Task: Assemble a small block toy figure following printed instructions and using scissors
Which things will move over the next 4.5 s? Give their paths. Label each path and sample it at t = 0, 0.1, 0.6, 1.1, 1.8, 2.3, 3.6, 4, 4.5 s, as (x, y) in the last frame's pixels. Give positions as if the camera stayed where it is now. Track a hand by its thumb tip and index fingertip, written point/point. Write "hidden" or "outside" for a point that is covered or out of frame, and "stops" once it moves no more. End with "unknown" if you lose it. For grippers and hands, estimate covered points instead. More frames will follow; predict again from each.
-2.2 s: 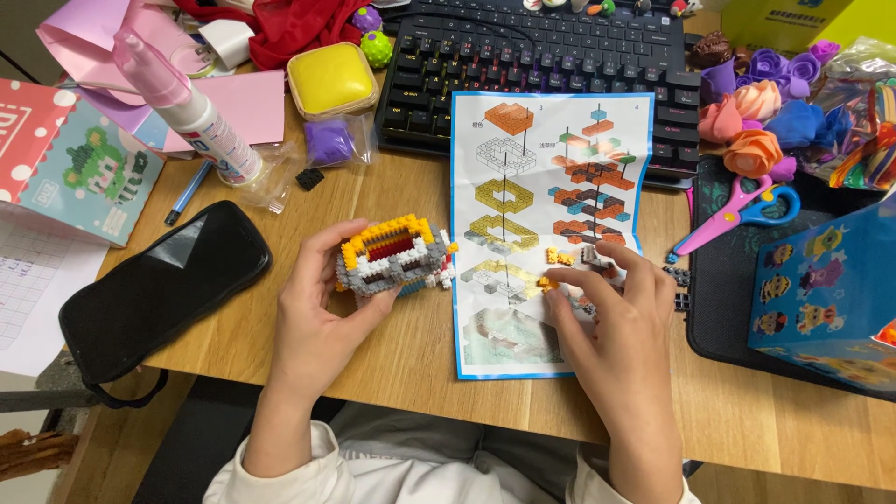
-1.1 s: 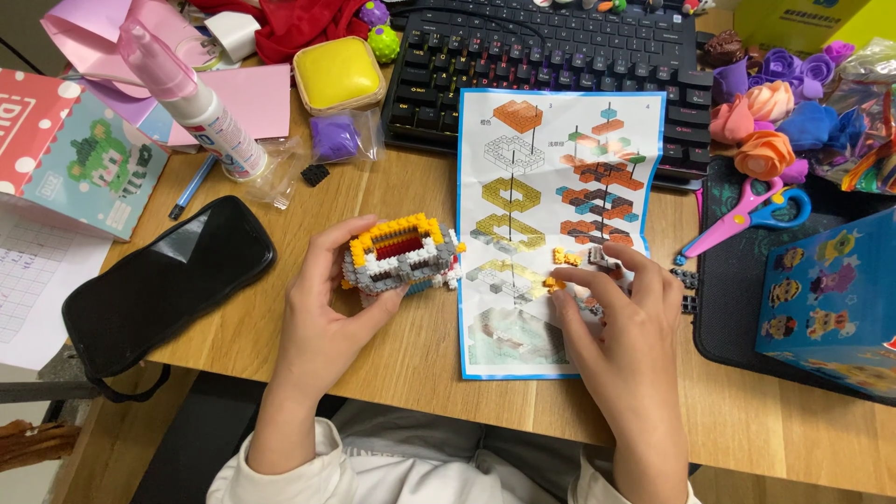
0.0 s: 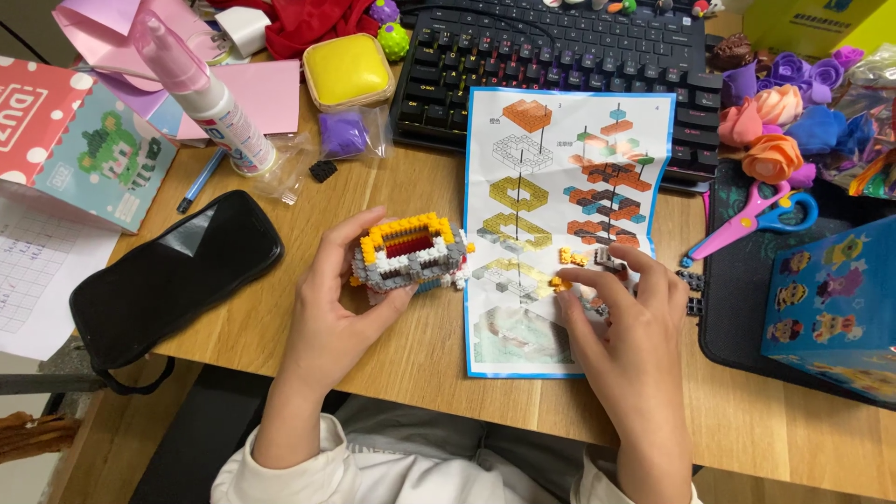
multicolored block toy figure: (410, 255) (411, 254) (411, 254) (411, 255) (536, 299) (546, 305) (544, 302) (540, 304) (663, 122)
left hand: (411, 288)/(382, 216) (412, 288)/(383, 216) (412, 288)/(384, 218) (412, 289)/(386, 218) (521, 332)/(520, 256) (537, 323)/(538, 255) (544, 311)/(539, 250) (520, 337)/(505, 236) (626, 135)/(612, 22)
right hand: (567, 295)/(561, 278) (569, 297)/(561, 277) (570, 294)/(564, 275) (573, 294)/(563, 273) (627, 304)/(594, 255) (582, 310)/(565, 270) (557, 307)/(576, 252) (570, 337)/(588, 258) (728, 156)/(786, 41)

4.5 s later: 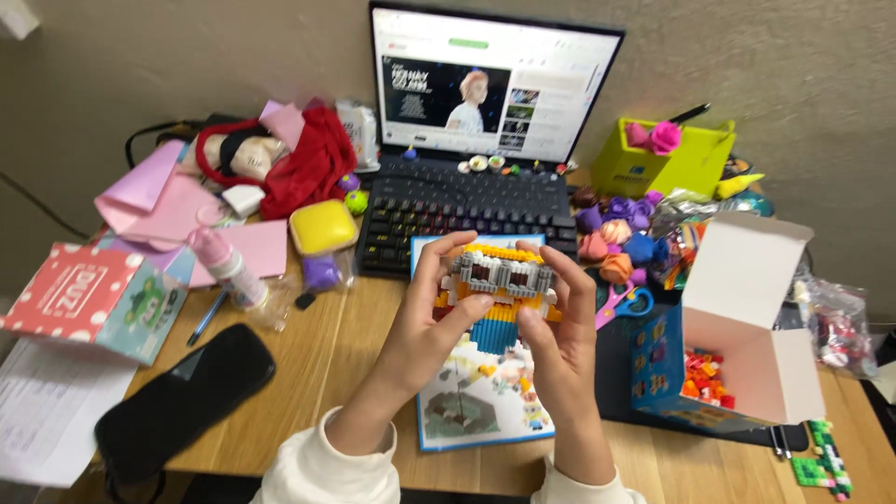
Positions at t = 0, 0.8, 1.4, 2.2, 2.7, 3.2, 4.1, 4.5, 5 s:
multicolored block toy figure: (500, 291) (501, 260) (510, 265) (517, 275) (518, 276) (525, 272) (507, 270) stops
left hand: (483, 299)/(474, 240) (487, 259)/(480, 229) (496, 259)/(494, 224) (501, 273)/(495, 243) (506, 273)/(502, 247) (494, 260)/(496, 212) (479, 260)/(503, 243) (476, 269)/(500, 235) (485, 275)/(491, 230)
right hand: (525, 310)/(543, 256) (533, 262)/(536, 237) (545, 265)/(551, 234) (535, 268)/(542, 243) (537, 269)/(543, 244) (554, 265)/(563, 240) (515, 293)/(525, 266) (509, 298)/(520, 279) (499, 308)/(515, 263)

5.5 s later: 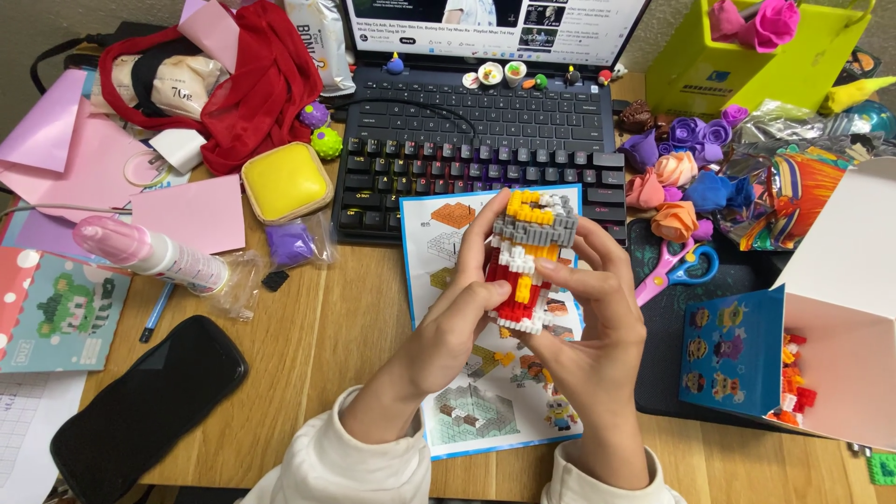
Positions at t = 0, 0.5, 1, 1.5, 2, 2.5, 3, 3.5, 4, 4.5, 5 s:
multicolored block toy figure: (528, 260) (534, 262) (549, 261) (552, 263) (553, 264) (553, 273) (545, 263) (525, 248) (521, 244) (476, 233) (477, 242)
left hand: (502, 286)/(507, 195) (512, 279)/(511, 205) (527, 297)/(543, 252) (522, 293)/(540, 265) (534, 298)/(534, 247) (535, 306)/(537, 265) (531, 292)/(510, 205) (533, 286)/(480, 192) (527, 283)/(458, 186) (485, 250)/(457, 206) (492, 243)/(465, 217)
right hand: (517, 311)/(545, 270) (520, 317)/(557, 245) (522, 318)/(569, 270) (526, 315)/(556, 270) (520, 314)/(572, 271) (521, 322)/(572, 289) (528, 327)/(612, 260) (537, 294)/(591, 246) (532, 300)/(593, 244) (647, 309)/(673, 296) (639, 299)/(688, 280)

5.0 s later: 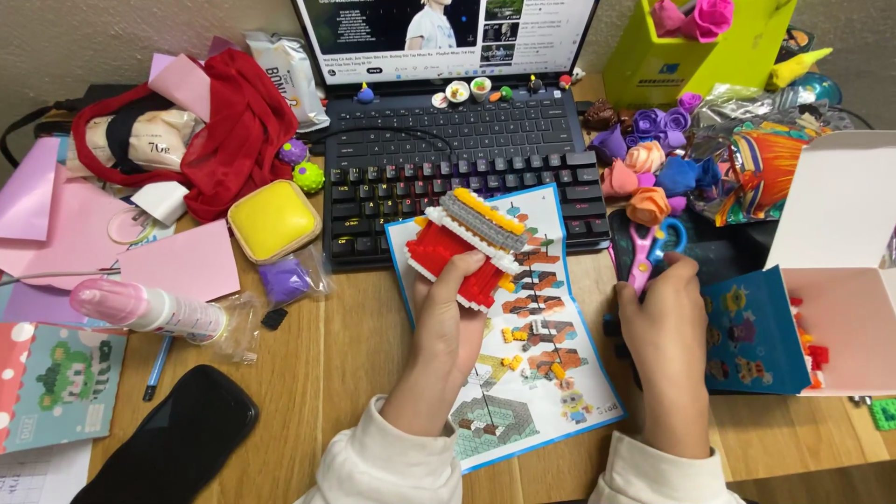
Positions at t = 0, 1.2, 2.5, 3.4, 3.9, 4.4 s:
multicolored block toy figure: (468, 252) (482, 257) (489, 259) (474, 254) stops
pink and blue scissors: (644, 263) (605, 314) (671, 290) (467, 379) (574, 306) (556, 285)
left hand: (483, 252)/(453, 231) (492, 262)/(480, 238) (499, 263)/(482, 236) (485, 253)/(467, 233) (491, 260)/(464, 231) (501, 263)/(473, 232)
right hand: (629, 286)/(672, 261) (572, 317)/(594, 292) (665, 306)/(686, 282) (473, 402)/(473, 333) (567, 331)/(570, 299) (567, 312)/(565, 280)

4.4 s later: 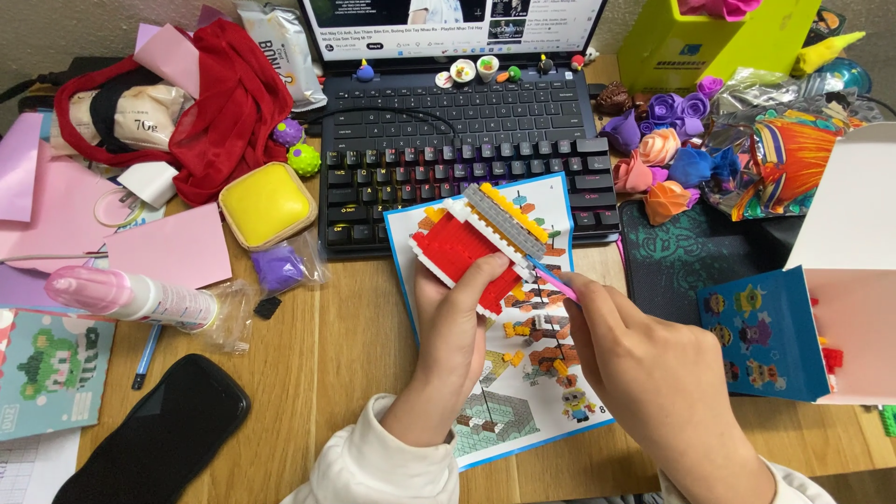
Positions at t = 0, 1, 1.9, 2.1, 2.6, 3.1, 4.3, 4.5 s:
multicolored block toy figure: (479, 251) (479, 252) (465, 241) (481, 242) (498, 256) (500, 273) (491, 280) (489, 281)
pink and blue scissors: (563, 287) (529, 291) (648, 293) (665, 257) (683, 288) stops
left hand: (503, 258)/(474, 223) (497, 265)/(464, 229) (476, 256)/(451, 215) (472, 251)/(476, 222) (481, 241)/(496, 218) (458, 236)/(495, 232) (442, 214)/(494, 221) (440, 216)/(498, 214)
right hand: (572, 310)/(570, 276) (571, 315)/(550, 281) (648, 320)/(646, 272) (647, 297)/(679, 254) (625, 293)/(628, 244) (556, 298)/(536, 231) (547, 307)/(512, 235) (545, 307)/(510, 234)

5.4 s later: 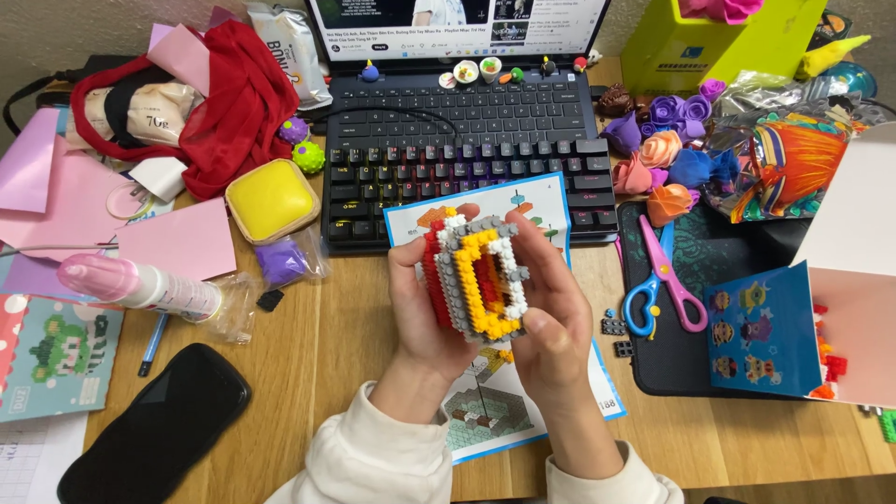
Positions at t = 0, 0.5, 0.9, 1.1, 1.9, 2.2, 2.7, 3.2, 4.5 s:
multicolored block toy figure: (473, 279) (482, 287) (484, 301) (483, 300) (492, 294) (495, 294) (507, 308) (520, 332) (528, 340)
left hand: (419, 230)/(473, 203) (424, 243)/(479, 206) (423, 266)/(470, 226) (421, 266)/(470, 226) (437, 262)/(478, 221) (443, 262)/(489, 225) (450, 272)/(498, 234) (479, 302)/(522, 254) (492, 302)/(536, 265)
right hand: (531, 313)/(524, 219) (544, 334)/(508, 218) (546, 349)/(499, 224) (546, 342)/(499, 225) (551, 322)/(499, 220) (575, 312)/(484, 216) (572, 323)/(496, 226) (581, 345)/(521, 232) (581, 360)/(523, 237)

